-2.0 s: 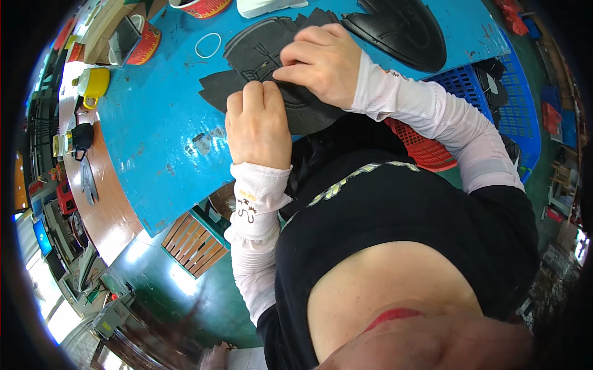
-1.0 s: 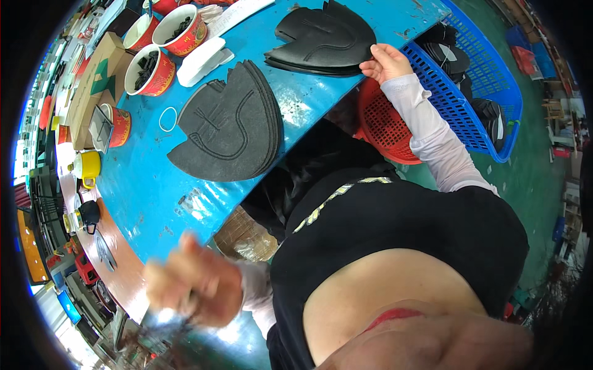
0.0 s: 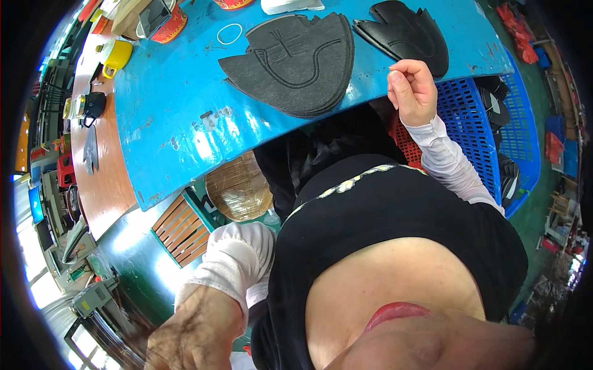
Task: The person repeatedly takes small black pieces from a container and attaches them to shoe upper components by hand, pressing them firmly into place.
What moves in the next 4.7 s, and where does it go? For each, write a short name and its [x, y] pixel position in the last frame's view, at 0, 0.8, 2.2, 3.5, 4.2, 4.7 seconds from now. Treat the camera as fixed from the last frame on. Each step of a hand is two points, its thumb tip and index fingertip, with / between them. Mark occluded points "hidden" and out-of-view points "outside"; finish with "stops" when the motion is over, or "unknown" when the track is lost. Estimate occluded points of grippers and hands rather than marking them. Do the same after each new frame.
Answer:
bunch of small black pieces: hidden [289, 85] hidden [311, 92] [304, 100] [299, 112]
left hand: [188, 362]/[171, 366] [284, 97]/[269, 79] [285, 83]/[288, 71] [308, 101]/[302, 85] [291, 109]/[293, 90] [304, 117]/[294, 101]
right hand: [392, 77]/[392, 69] [325, 90]/[319, 67] [311, 50]/[314, 43] [324, 93]/[320, 83] [315, 100]/[316, 88] [316, 111]/[330, 96]

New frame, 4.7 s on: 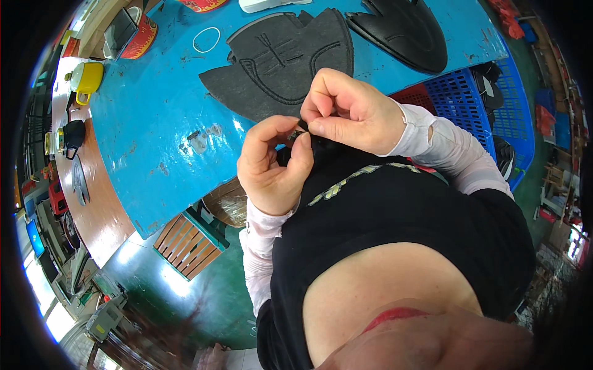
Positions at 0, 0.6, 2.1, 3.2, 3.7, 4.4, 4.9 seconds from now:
bunch of small black pieces: [297, 132] hidden [211, 142] hidden hidden hidden hidden
left hand: [303, 136]/[290, 120] [260, 106]/[261, 87] [228, 142]/[225, 121] [250, 107]/[249, 89] [267, 70]/[264, 67] [266, 72]/[264, 71] [284, 90]/[276, 70]
right hand: [316, 129]/[331, 111] [282, 64]/[285, 60] [314, 59]/[300, 48] [319, 53]/[305, 48] [310, 60]/[296, 49] [311, 60]/[287, 61] [313, 56]/[295, 52]

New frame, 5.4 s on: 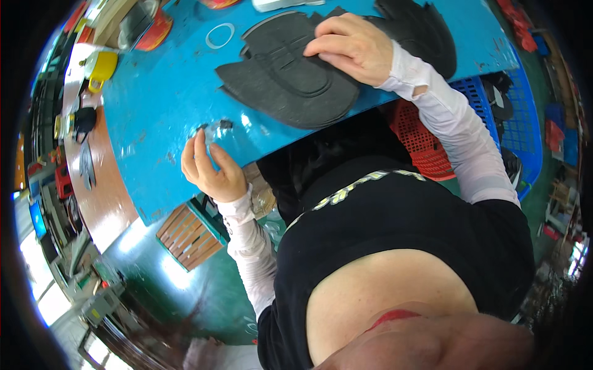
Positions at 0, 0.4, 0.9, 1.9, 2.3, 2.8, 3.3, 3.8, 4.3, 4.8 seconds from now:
small black strip: hidden hidden [295, 115] [298, 58] [299, 66] [302, 77] [305, 91] [299, 49] hidden hidden
left hand: [214, 141]/[201, 129] [204, 128]/[202, 118] [295, 125]/[282, 115] [273, 99]/[273, 84] [286, 71]/[299, 53] [285, 72]/[294, 52] [296, 99]/[289, 85] [273, 84]/[271, 70] [282, 65]/[286, 49] [280, 61]/[288, 43]
right hand: [327, 51]/[312, 48] [329, 49]/[308, 45] [312, 119]/[307, 105] [317, 44]/[321, 39] [309, 44]/[315, 37] [328, 52]/[320, 43] [318, 98]/[322, 84] [317, 44]/[322, 34] [304, 39]/[306, 32] [323, 38]/[313, 34]

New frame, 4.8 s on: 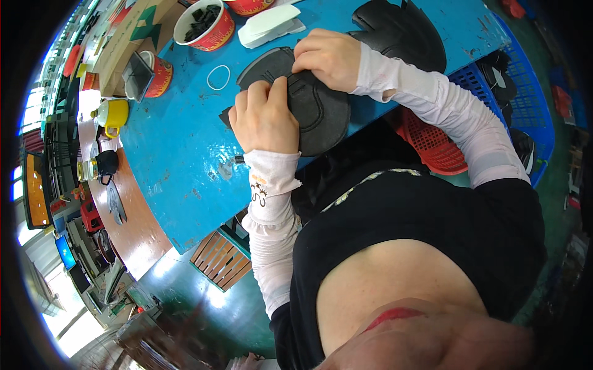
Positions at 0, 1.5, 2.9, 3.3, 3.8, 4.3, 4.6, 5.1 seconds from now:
left hand: [276, 97]/[279, 79] [260, 120]/[263, 103] [272, 140]/[264, 134] [266, 129]/[264, 115] [273, 120]/[274, 103] [270, 119]/[272, 101] [264, 114]/[264, 95] [268, 118]/[266, 98]
right hand: [311, 66]/[301, 65] [280, 82]/[278, 78] [305, 117]/[312, 99] [281, 87]/[281, 83] [283, 91]/[278, 84] [300, 86]/[289, 88] [298, 78]/[282, 80] [293, 81]/[280, 83]

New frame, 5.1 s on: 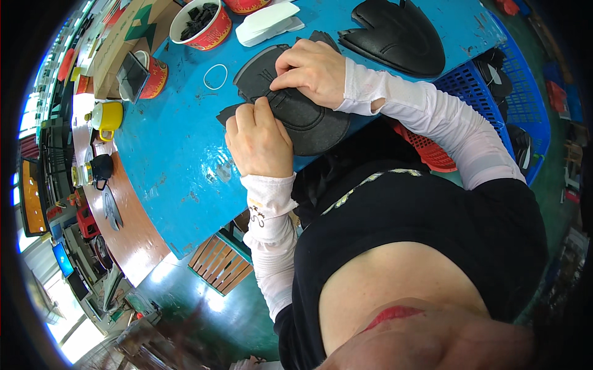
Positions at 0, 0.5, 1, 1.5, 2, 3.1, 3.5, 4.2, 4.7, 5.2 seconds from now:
black shoe upper: [285, 98] [285, 98] [285, 98] [287, 85] [287, 89] outside [401, 8] [398, 38] stops
small black strip: hidden hidden hidden hidden hidden hidden hidden [331, 145] [312, 111] [295, 81]
left hand: [267, 118]/[264, 98] [263, 119]/[260, 98] [264, 125]/[265, 106] [244, 131]/[238, 116] [260, 181]/[260, 174] [315, 194]/[322, 189] [307, 177]/[312, 171] [321, 152]/[316, 150] [302, 126]/[296, 108] [308, 124]/[305, 108]
right hand: [291, 81]/[278, 83] [288, 79]/[276, 85] [287, 97]/[278, 98] [300, 142]/[283, 126] [302, 138]/[304, 131] outside [447, 11]/[444, 6] [345, 138]/[340, 120] [315, 69]/[321, 58] [306, 71]/[307, 60]

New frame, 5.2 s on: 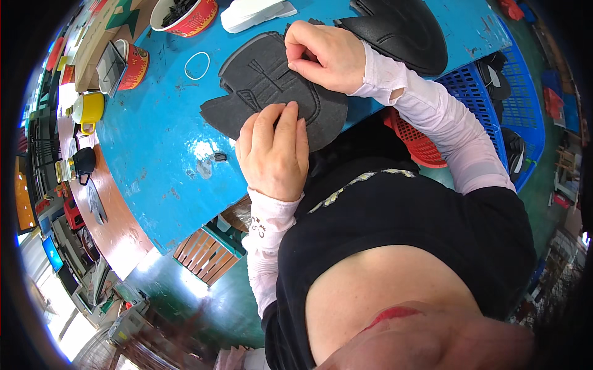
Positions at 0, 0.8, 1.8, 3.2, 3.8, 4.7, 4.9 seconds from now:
bunch of small black pieces: [220, 156] [220, 156] [282, 143] [273, 136] [288, 149] [295, 114] hidden
left hand: [294, 121]/[292, 104] [292, 88]/[286, 75] [284, 152]/[276, 133] [281, 142]/[271, 127] [294, 148]/[287, 143] [294, 116]/[292, 109] [294, 115]/[293, 107]
right hand: [295, 62]/[297, 51] [313, 56]/[296, 56] [302, 147]/[298, 130] [309, 118]/[327, 100] [314, 117]/[327, 110] [294, 75]/[299, 70] [297, 73]/[297, 69]

